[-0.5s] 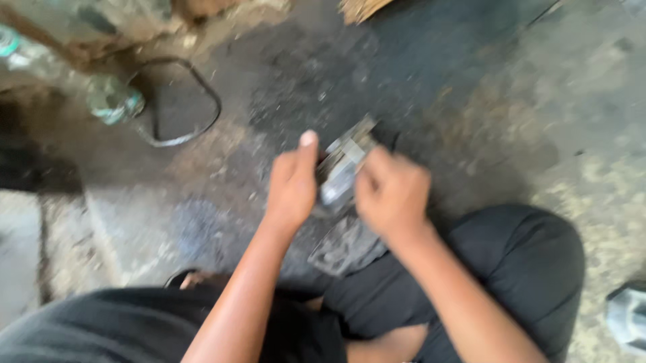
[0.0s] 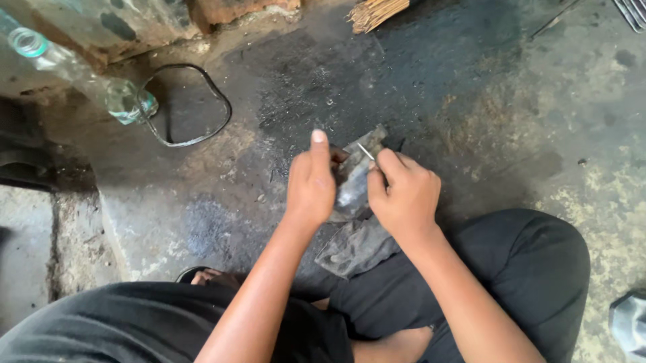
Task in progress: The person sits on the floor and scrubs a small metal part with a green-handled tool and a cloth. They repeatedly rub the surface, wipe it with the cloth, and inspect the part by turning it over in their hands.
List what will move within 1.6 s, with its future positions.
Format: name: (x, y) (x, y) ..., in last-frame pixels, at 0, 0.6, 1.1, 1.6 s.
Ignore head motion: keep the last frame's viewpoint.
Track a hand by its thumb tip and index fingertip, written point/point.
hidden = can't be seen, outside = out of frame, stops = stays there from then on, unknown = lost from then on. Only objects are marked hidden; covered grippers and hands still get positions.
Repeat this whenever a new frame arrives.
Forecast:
thin metal-tipped scraping tool: (371, 158) (354, 173) (340, 185) (346, 193)
left hand: (314, 136)/(337, 166) (299, 134)/(340, 159) (301, 137)/(337, 146) (296, 136)/(328, 136)
right hand: (375, 165)/(384, 175) (358, 203)/(366, 208) (347, 196)/(354, 200) (351, 201)/(359, 206)

